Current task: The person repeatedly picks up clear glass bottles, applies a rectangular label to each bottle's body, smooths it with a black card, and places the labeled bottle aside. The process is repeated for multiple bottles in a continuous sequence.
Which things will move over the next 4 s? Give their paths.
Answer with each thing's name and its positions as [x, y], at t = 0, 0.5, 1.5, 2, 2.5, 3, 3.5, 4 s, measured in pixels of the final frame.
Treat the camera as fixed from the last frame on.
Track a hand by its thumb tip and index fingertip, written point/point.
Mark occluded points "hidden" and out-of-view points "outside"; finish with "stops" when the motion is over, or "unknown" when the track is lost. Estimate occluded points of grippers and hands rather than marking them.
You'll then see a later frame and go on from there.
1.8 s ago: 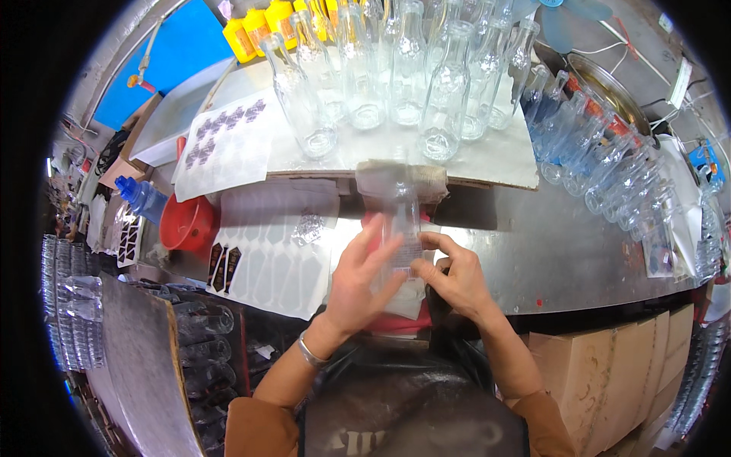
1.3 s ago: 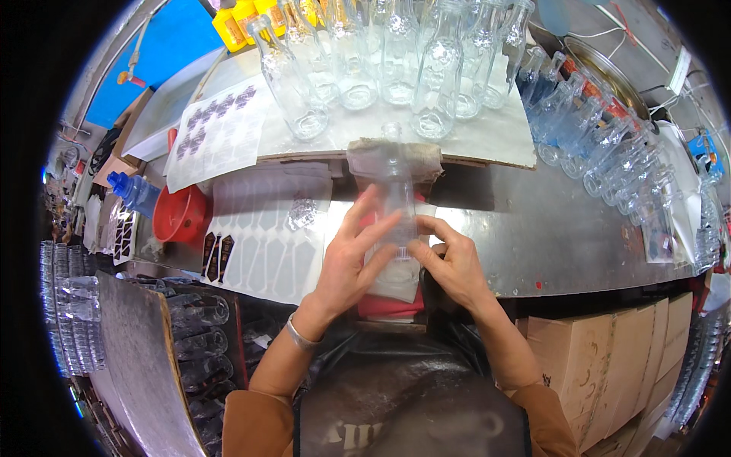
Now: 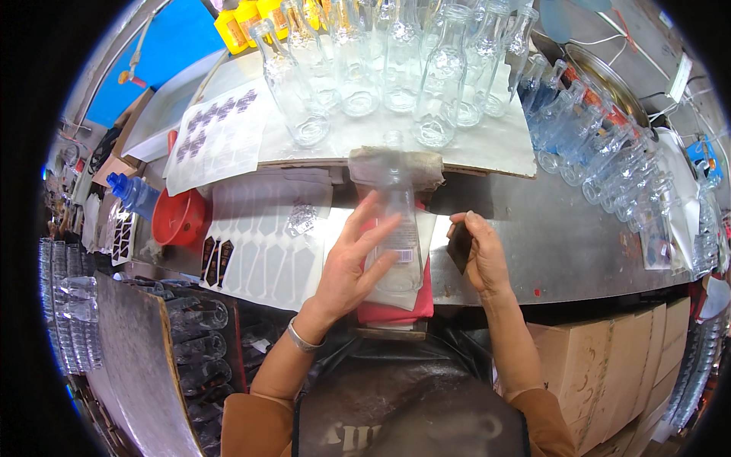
clear glass bottle: [395, 223] [394, 224] [402, 219] [396, 215] [389, 233] [399, 223] [391, 231] [407, 260]
black card: [459, 246] [436, 201] [365, 255] [369, 256] [430, 227] [443, 204] [456, 180] [494, 238]
left hand: [393, 257]/[397, 219] [395, 258]/[399, 218] [404, 296]/[351, 237] [389, 299]/[345, 234] [378, 297]/[346, 234] [395, 296]/[351, 233] [354, 200]/[369, 193] [410, 238]/[408, 193]
right hand: [455, 222]/[446, 215] [438, 206]/[434, 182] [388, 234]/[377, 224] [402, 242]/[394, 231] [437, 233]/[438, 215] [379, 270]/[376, 261] [454, 189]/[457, 175] [501, 230]/[498, 218]

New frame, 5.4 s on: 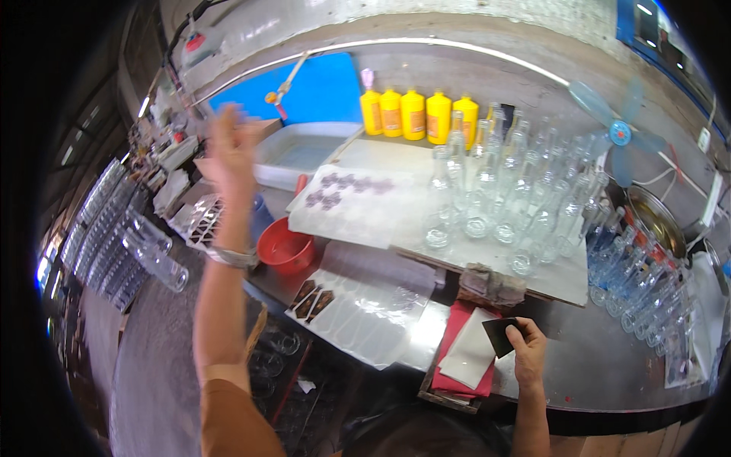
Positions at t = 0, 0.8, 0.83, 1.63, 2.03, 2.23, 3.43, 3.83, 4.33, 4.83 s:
clear glass bottle: [437, 200] [477, 326] stops
black card: [501, 335] [501, 375] [496, 377] [484, 397] [486, 406] [503, 405] [507, 404] [514, 407] [517, 393] [516, 406]
dark tie-shaped label: [321, 304] [321, 304] [321, 304] [321, 304] [321, 304] [321, 304] [335, 313] stops
left hand: [256, 128]/[234, 112] [483, 257]/[493, 247] [487, 266]/[495, 256] [470, 345]/[466, 319] [467, 349]/[462, 319] [395, 331]/[384, 307] [352, 340]/[344, 318] [302, 232]/[292, 231] [281, 228]/[276, 236] [338, 289]/[307, 276]
right hand: [509, 329]/[509, 320] [489, 342]/[480, 318] [482, 349]/[473, 323] [486, 360]/[491, 340] [485, 373]/[495, 346] [509, 373]/[513, 353] [511, 367]/[513, 357] [520, 368]/[521, 359] [522, 361]/[521, 355] [520, 367]/[520, 359]

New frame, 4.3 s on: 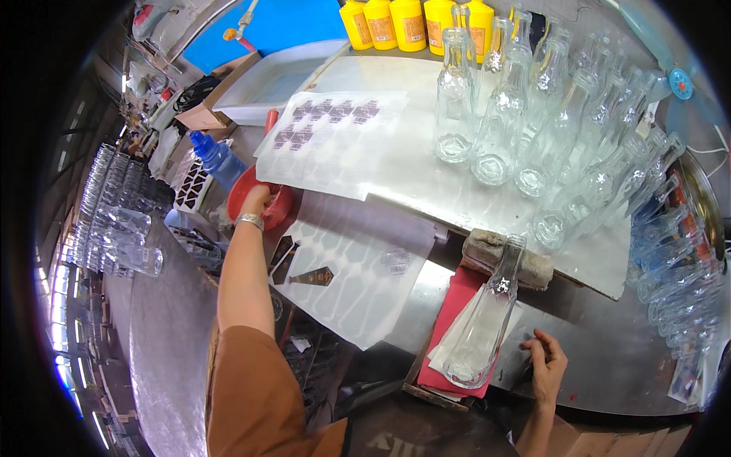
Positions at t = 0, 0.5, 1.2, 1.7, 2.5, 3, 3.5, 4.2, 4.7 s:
black card: [522, 380] [517, 396] [507, 401] [503, 400] [501, 398] [499, 398] [501, 397] [503, 393] [504, 391]
dark tie-shaped label: [314, 278] [324, 271] [317, 275] [320, 272] [326, 278] [319, 285] [305, 273] [348, 246] [514, 282]
left hand: [263, 170]/[260, 178] [323, 238]/[289, 225] [341, 316]/[333, 295] [344, 299]/[340, 281] [319, 303]/[328, 287] [318, 305]/[315, 301] [289, 274]/[296, 273] [356, 258]/[354, 255] [484, 306]/[486, 304]
right hand: [534, 344]/[534, 334] [531, 352]/[533, 340] [521, 363]/[525, 349] [518, 364]/[523, 350] [515, 361]/[518, 348] [514, 361]/[516, 349] [513, 362]/[516, 349] [517, 362]/[520, 349] [521, 354]/[523, 340]

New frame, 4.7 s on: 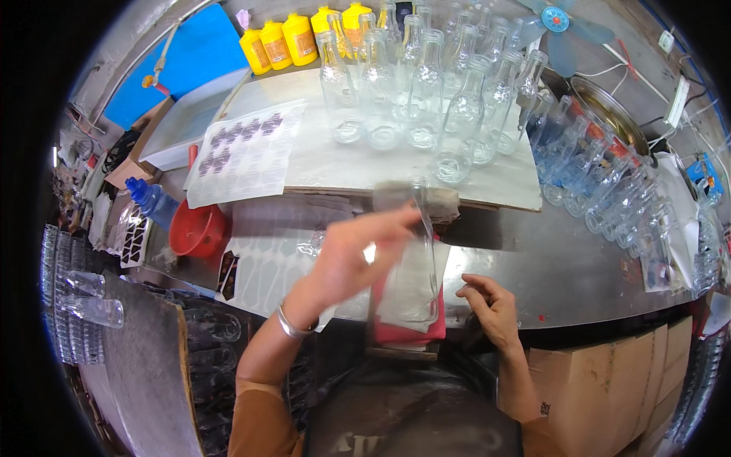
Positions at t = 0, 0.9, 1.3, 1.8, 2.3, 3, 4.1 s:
black card: [467, 332] [446, 328] [447, 327] [454, 340] [449, 334] [456, 323] [454, 283]
dark tie-shaped label: [418, 213] [415, 278] stops
left hand: [401, 243]/[402, 240] [409, 282]/[419, 243] [410, 281]/[421, 241] [405, 302]/[387, 251] [406, 290]/[396, 252] [400, 286]/[393, 253] [402, 242]/[396, 229]
right hand: [467, 292]/[465, 280] [419, 285]/[431, 252] [421, 283]/[430, 250] [438, 300]/[443, 262] [427, 291]/[431, 262] [440, 276]/[432, 261] [430, 232]/[425, 244]

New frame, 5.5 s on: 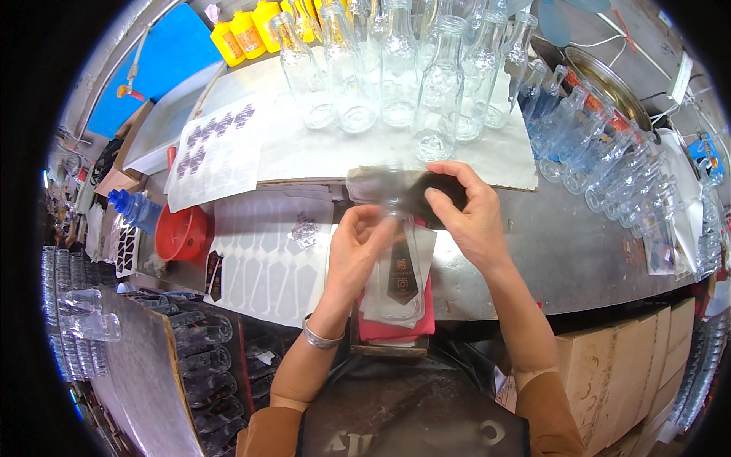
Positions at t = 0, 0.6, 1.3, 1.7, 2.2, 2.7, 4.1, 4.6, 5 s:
black card: [435, 194] [430, 187] [438, 264] [438, 264] [447, 259] [418, 209] [436, 283] [437, 201] [407, 208]
left hand: [389, 218]/[382, 212] [388, 216]/[384, 213] [382, 201]/[394, 216] [387, 203]/[398, 224] [384, 207]/[395, 220] [392, 273]/[368, 227] [396, 264]/[395, 222] [399, 266]/[389, 215] [400, 266]/[371, 208]
right hand: [432, 193]/[431, 170] [431, 182]/[431, 158] [411, 206]/[409, 227] [404, 210]/[406, 222] [431, 215]/[423, 219] [421, 211]/[409, 184] [422, 254]/[422, 239] [437, 202]/[432, 177] [415, 207]/[399, 183]

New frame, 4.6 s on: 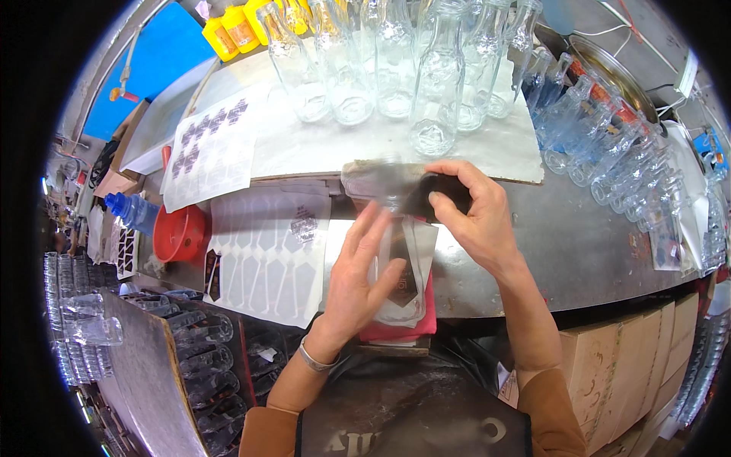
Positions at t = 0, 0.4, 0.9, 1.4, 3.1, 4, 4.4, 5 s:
black card: [437, 195] [405, 204] [399, 213] [434, 207] [438, 319] [445, 270] [434, 269] [427, 177]
left hand: [398, 264]/[387, 211] [400, 264]/[368, 203] [399, 264]/[365, 203] [399, 261]/[364, 200] [399, 322]/[372, 253] [391, 216]/[379, 206] [386, 212]/[385, 209] [352, 227]/[363, 219]
right hand: [438, 196]/[432, 170] [414, 203]/[396, 178] [415, 226]/[401, 209] [441, 202]/[435, 179] [437, 317]/[425, 302] [428, 208]/[417, 216] [398, 217]/[406, 217] [428, 179]/[423, 155]

